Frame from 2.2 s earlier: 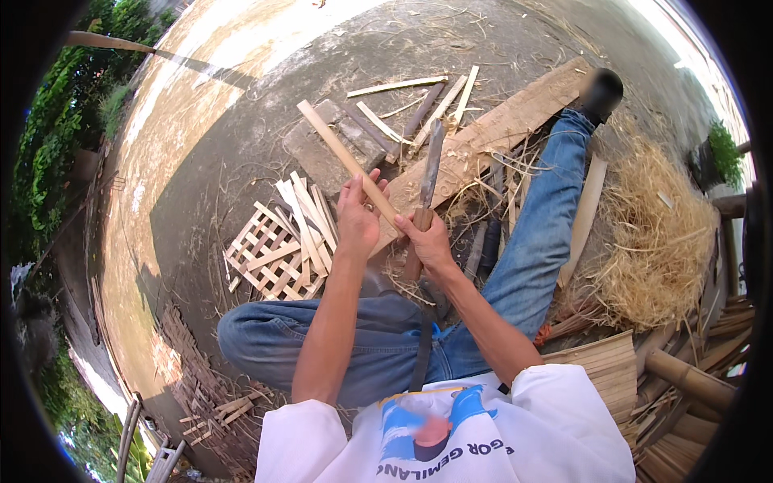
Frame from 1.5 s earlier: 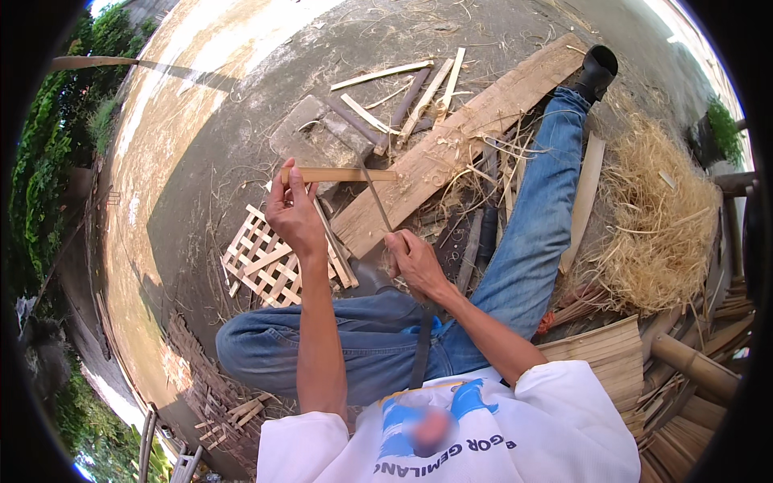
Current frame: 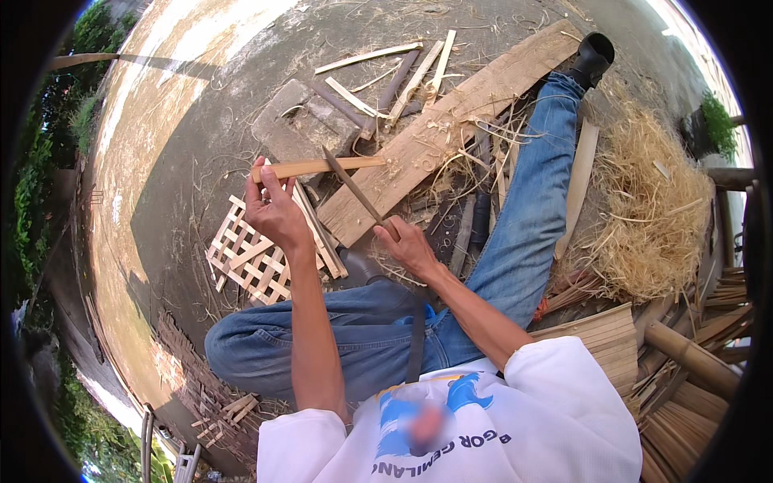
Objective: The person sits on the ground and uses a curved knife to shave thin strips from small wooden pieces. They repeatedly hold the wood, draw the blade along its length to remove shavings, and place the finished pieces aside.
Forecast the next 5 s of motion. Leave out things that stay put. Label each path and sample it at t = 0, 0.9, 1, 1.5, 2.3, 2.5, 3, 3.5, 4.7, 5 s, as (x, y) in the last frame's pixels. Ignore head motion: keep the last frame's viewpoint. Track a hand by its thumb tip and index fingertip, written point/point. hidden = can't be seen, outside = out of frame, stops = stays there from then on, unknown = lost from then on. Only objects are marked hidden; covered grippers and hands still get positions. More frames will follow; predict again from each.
curved knife with wooden handle: (366, 203) (345, 203) (359, 201) (381, 200) (387, 198) (397, 191) (444, 144) (468, 129) (449, 147) (454, 161)
pale flat bamboo strip: (319, 167) (320, 166) (320, 165) (320, 163) (317, 162) (321, 148) (362, 141) (396, 189) (341, 188) (258, 205)
left hand: (264, 169)/(264, 158) (280, 166)/(260, 155) (280, 165)/(260, 154) (279, 165)/(261, 154) (277, 159)/(268, 145) (320, 147)/(301, 134) (364, 151)/(370, 151) (391, 239)/(395, 230) (322, 216)/(345, 210) (283, 222)/(252, 233)
right hand: (382, 220)/(396, 234) (360, 228)/(377, 241) (365, 224)/(381, 238) (394, 220)/(406, 236) (397, 215)/(408, 231) (400, 213)/(405, 235) (430, 163)/(440, 176) (469, 150)/(477, 160) (447, 174)/(451, 186) (448, 189)/(453, 202)

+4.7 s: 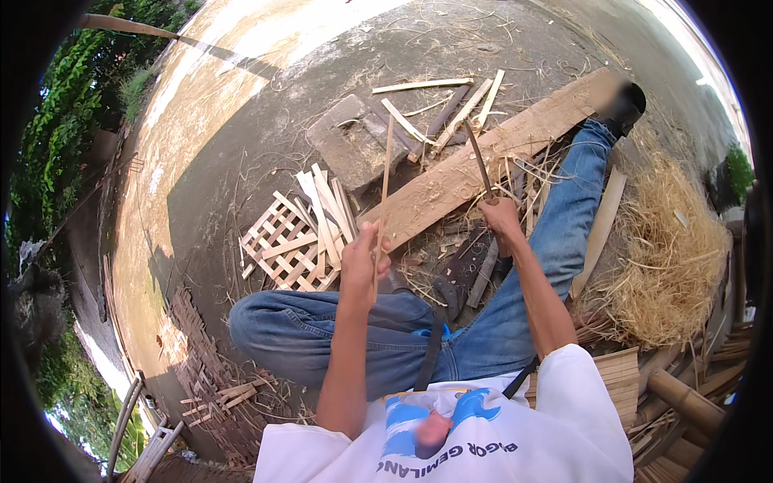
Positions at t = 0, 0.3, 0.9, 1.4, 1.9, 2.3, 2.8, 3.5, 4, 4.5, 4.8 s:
curved knife with wooden handle: (486, 181) (489, 194) (490, 222) (527, 213) (525, 214) (523, 204) (487, 171) (443, 209) (374, 220) (389, 222) (399, 224)
pale flat bamboo strip: (384, 203) (301, 206) (320, 224) stops
bamboo strip with one dark brown side: (489, 100) (489, 100) (489, 100) (489, 100) (489, 99) (486, 109) (473, 148) (386, 180) (383, 185) (368, 187) (368, 186)
left hand: (364, 223)/(385, 221) (323, 225)/(292, 230) (438, 236)/(435, 234) (456, 144)/(452, 145) (468, 143)/(461, 142) (466, 144)/(471, 152) (430, 179)/(420, 178) (339, 176)/(338, 163) (340, 186)/(339, 177) (321, 190)/(326, 182) (322, 187)/(329, 179)
right hand: (481, 206)/(484, 217) (481, 220)/(483, 233) (471, 235)/(474, 245) (500, 223)/(501, 237) (499, 226)/(496, 238) (497, 214)/(497, 225) (464, 183)/(465, 187) (436, 237)/(445, 234) (391, 247)/(396, 260) (402, 254)/(407, 264) (413, 250)/(420, 264)

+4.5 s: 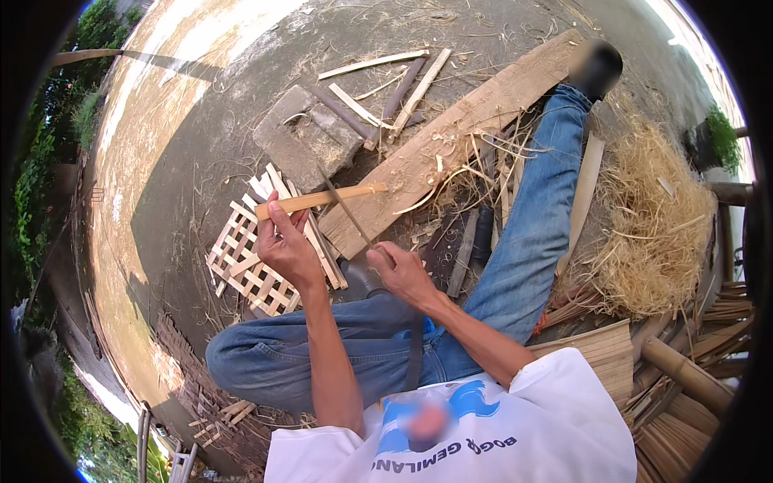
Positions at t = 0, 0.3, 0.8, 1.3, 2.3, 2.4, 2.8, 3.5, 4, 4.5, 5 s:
curved knife with wooden handle: (354, 221) (365, 220) (380, 218) (393, 214) (397, 212) (371, 214) (383, 217) (428, 197) (400, 196) (423, 181) (402, 217)
bamboo strip with one dark brown side: (321, 198) (321, 196) (320, 197) (322, 193) (320, 191) (322, 193) (323, 192) (336, 122) (393, 183) (396, 237) (341, 199)
left hand: (272, 204)/(277, 192) (273, 200)/(280, 188) (270, 203)/(279, 191) (275, 189)/(283, 175) (275, 188)/(281, 172) (276, 192)/(271, 174) (275, 191)/(271, 174) (356, 150)/(367, 149) (390, 221)/(397, 227) (387, 268)/(393, 273) (346, 210)/(357, 210)
right hand: (372, 256)/(379, 263) (384, 248)/(393, 259) (403, 244)/(410, 257) (398, 239)/(404, 244) (399, 233)/(404, 246) (384, 242)/(389, 249) (395, 244)/(403, 257) (419, 228)/(426, 240) (428, 203)/(442, 201) (438, 208)/(445, 211) (397, 262)/(398, 262)

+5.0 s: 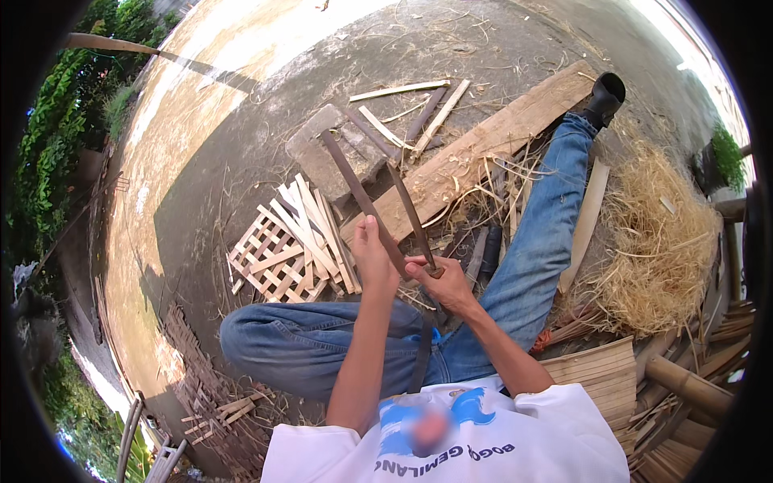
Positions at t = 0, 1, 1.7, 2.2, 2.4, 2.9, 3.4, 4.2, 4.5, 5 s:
curved knife with wooden handle: (417, 227) (376, 225) (387, 225) (423, 223) (423, 224) (407, 221) (414, 222) (439, 200) (430, 206) (462, 174)
bamboo strip with one dark brown side: (365, 203) (358, 191) (352, 191) (353, 191) (352, 195) (357, 187) (351, 187) (367, 163) (395, 198) (410, 238)
left hand: (367, 218)/(377, 219) (323, 190)/(324, 183) (313, 189)/(315, 182) (313, 188)/(315, 181) (312, 187)/(314, 180) (323, 186)/(310, 172) (320, 186)/(310, 176) (377, 167)/(381, 160) (406, 199)/(411, 191) (417, 247)/(419, 233)
right hand: (409, 267)/(410, 269) (384, 258)/(389, 258) (395, 247)/(400, 246) (426, 242)/(435, 253) (428, 245)/(439, 256) (410, 246)/(412, 258) (417, 243)/(424, 253) (438, 229)/(449, 228) (456, 221)/(469, 219) (481, 197)/(490, 195)

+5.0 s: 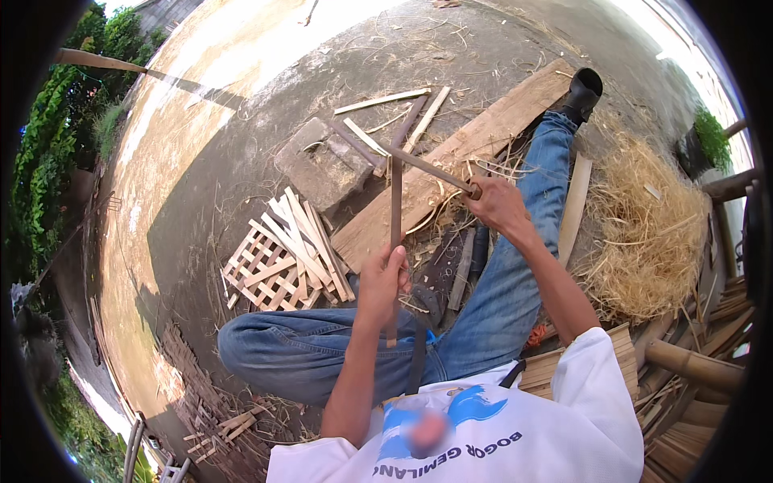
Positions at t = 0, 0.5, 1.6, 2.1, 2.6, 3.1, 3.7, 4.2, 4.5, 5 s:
curved knife with wooden handle: (444, 176) (414, 227) (397, 220) (418, 224) (402, 234) (398, 237) (395, 253) (416, 237) (414, 237) (435, 243)
bamboo strip with one dark brown side: (396, 242) (388, 249) (351, 206) (371, 206) (371, 212) (370, 218) (364, 219) (368, 225) (355, 229) (334, 204)
left hand: (403, 250)/(405, 237) (387, 242)/(390, 229) (349, 208)/(367, 191) (371, 206)/(376, 212) (373, 215)/(373, 224) (355, 196)/(357, 202) (358, 206)/(356, 214) (296, 188)/(296, 194) (316, 185)/(317, 183) (299, 199)/(302, 188)
right hand: (464, 198)/(473, 195) (443, 244)/(453, 241) (399, 265)/(404, 261) (409, 263)/(413, 263) (412, 269)/(423, 270) (409, 277)/(421, 269) (410, 281)/(420, 269) (409, 279)/(412, 276) (413, 276)/(417, 270) (422, 263)/(425, 271)

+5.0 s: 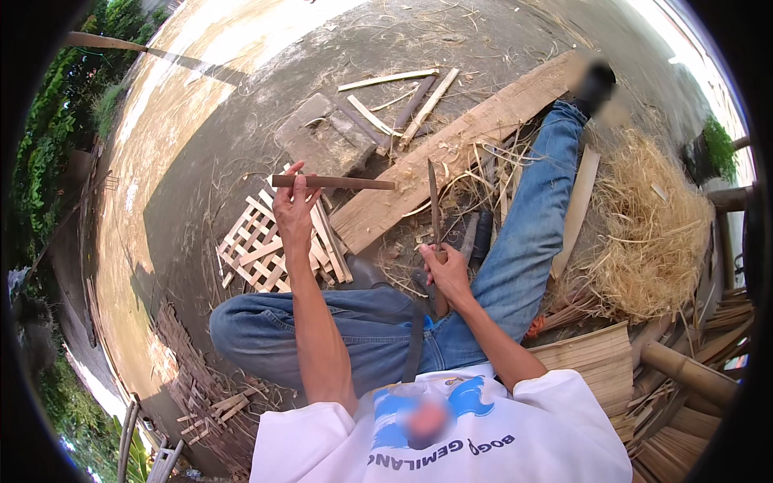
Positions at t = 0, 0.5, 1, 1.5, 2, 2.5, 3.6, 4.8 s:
curved knife with wooden handle: (436, 226) (419, 232) (419, 184) (407, 181) (403, 181) (404, 179) (403, 180) (361, 182)
bamboo strip with one dark brown side: (333, 182) (348, 177) (393, 175) (392, 177) (393, 174) (393, 173) (396, 185) (368, 204)
left hand: (298, 175)/(301, 165) (328, 168)/(324, 152) (410, 187)/(401, 153) (406, 190)/(402, 151) (408, 188)/(403, 148) (409, 186)/(405, 144) (413, 200)/(400, 159) (350, 180)/(367, 211)
right hand: (422, 247)/(425, 254) (414, 239)/(414, 230) (435, 198)/(410, 195) (424, 197)/(416, 228) (417, 202)/(402, 194) (415, 202)/(407, 178) (416, 201)/(407, 177) (381, 212)/(372, 192)

